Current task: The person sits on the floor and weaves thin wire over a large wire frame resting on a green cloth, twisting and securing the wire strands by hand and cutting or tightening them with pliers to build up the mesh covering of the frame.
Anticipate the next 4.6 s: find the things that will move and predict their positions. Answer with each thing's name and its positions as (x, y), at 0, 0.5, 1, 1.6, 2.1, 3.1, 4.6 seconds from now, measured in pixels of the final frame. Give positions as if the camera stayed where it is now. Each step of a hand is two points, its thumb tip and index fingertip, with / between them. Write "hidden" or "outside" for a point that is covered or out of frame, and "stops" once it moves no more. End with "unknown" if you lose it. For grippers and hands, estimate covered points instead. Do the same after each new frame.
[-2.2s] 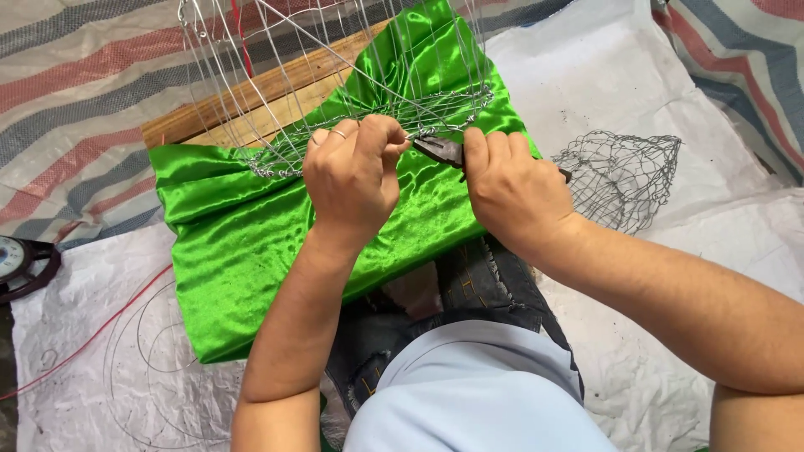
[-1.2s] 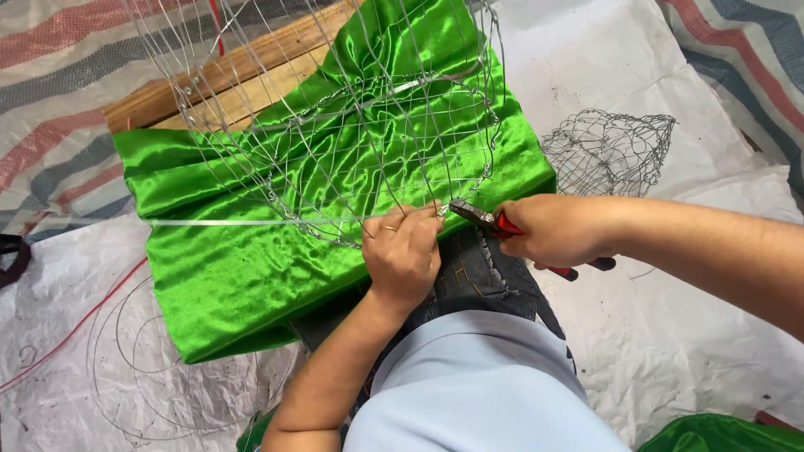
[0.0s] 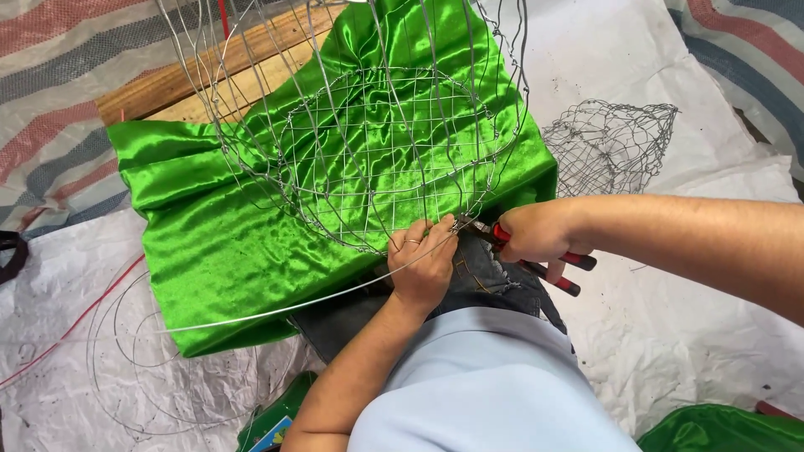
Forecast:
large wire cage frame: (364, 113) (365, 113) (362, 115) (361, 112) (320, 92) (272, 56) (253, 43)
red-handled pliers: (509, 242) (510, 248) (512, 243) (509, 244) (478, 254) (380, 186) (373, 179)
left hand: (457, 230)/(457, 234) (458, 236)/(462, 238) (460, 231)/(461, 233) (459, 233)/(463, 234) (413, 198)/(401, 205) (329, 145)/(317, 170) (312, 137)/(292, 166)
right hand: (510, 254)/(516, 251) (504, 262)/(515, 272) (522, 258)/(524, 256) (505, 257)/(511, 265) (489, 263)/(447, 253) (367, 201)/(368, 145) (360, 190)/(352, 151)

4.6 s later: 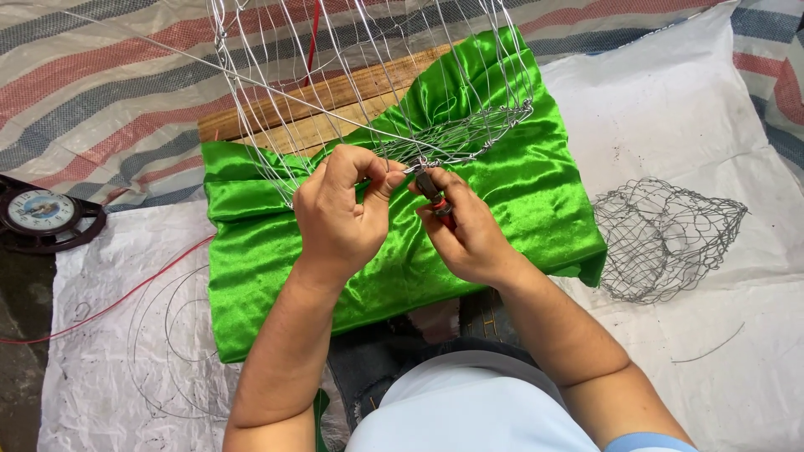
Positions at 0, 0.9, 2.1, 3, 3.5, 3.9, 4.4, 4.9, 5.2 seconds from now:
large wire cage frame: (371, 75) (365, 67) (384, 111) (370, 99) (375, 105) (376, 107) (384, 109) (397, 108) (405, 110)
red-handled pliers: (440, 205) (441, 201) (524, 28) (439, 43) (450, 47) (458, 85) (553, 55) (592, 187) (524, 198)
left hand: (401, 163)/(380, 186) (392, 144)/(367, 171) (376, 106)/(357, 66) (381, 126)/(366, 77) (388, 137)/(375, 85) (405, 144)/(387, 102) (407, 140)/(392, 92) (410, 125)/(395, 88) (411, 140)/(399, 113)
right hand: (425, 213)/(426, 176) (422, 216)/(420, 166) (556, 57)/outside (491, 11)/(418, 22) (501, 17)/(439, 32) (509, 37)/(479, 46) (525, 20)/outside (581, 209)/(540, 166) (512, 220)/(468, 184)

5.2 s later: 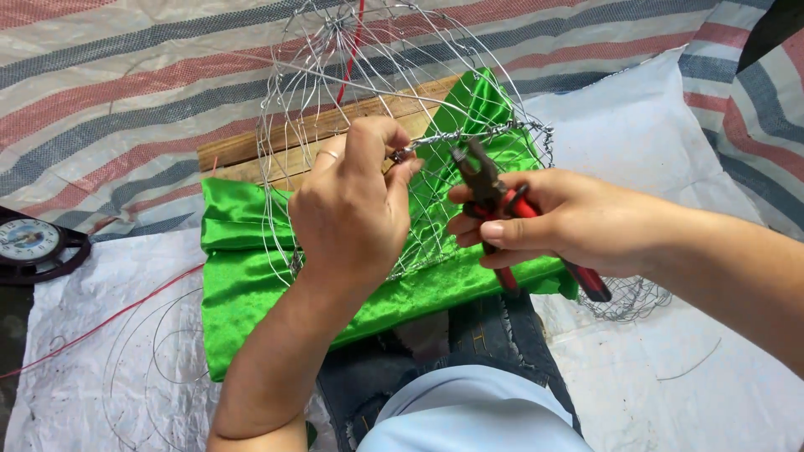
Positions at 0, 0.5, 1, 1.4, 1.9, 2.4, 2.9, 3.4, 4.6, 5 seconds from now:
large wire cage frame: (402, 136) (400, 142) (399, 154) (358, 133) (328, 148) (336, 178) (332, 193) (251, 193) (286, 150) (287, 152)
red-handled pliers: (505, 213) (485, 215) (570, 259) (601, 173) (501, 181) (481, 231) (482, 250) (463, 218) (437, 221) (437, 221)
green satin cloth: (402, 251) (402, 251) (402, 251) (402, 251) (402, 251) (402, 251) (402, 251) (402, 251) (322, 193) (320, 188)
left hand: (406, 161)/(398, 137) (402, 173)/(402, 150) (347, 141)/(294, 104) (284, 89)/(209, 51) (378, 292)/(380, 299) (391, 355)/(390, 350) (299, 350)/(269, 313) (192, 361)/(193, 345) (162, 335)/(172, 322) (156, 330)/(166, 315)
right hand: (495, 232)/(456, 202) (453, 223)/(433, 205) (540, 253)/(502, 205) (562, 159)/(556, 114) (478, 169)/(481, 143) (474, 236)/(471, 219) (483, 259)/(474, 237) (470, 231)/(467, 201) (345, 87)/(344, 78) (380, 103)/(378, 75)

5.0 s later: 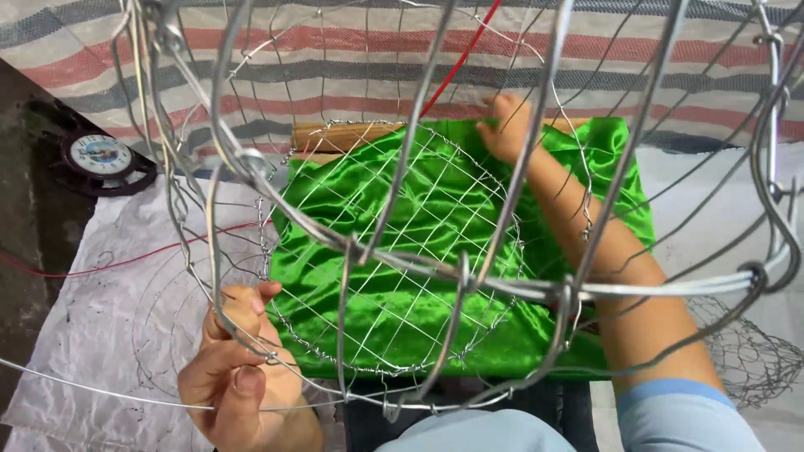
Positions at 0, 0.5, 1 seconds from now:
large wire cage frame: (427, 201) (452, 202) (467, 186)
green satin cloth: (452, 251) (463, 252) (472, 269)
left hand: (253, 376)/(265, 358) (282, 372)/(293, 351) (330, 343)/(341, 326)
right hand: (483, 127)/(489, 97) (546, 102)/(551, 101) (544, 145)/(553, 124)

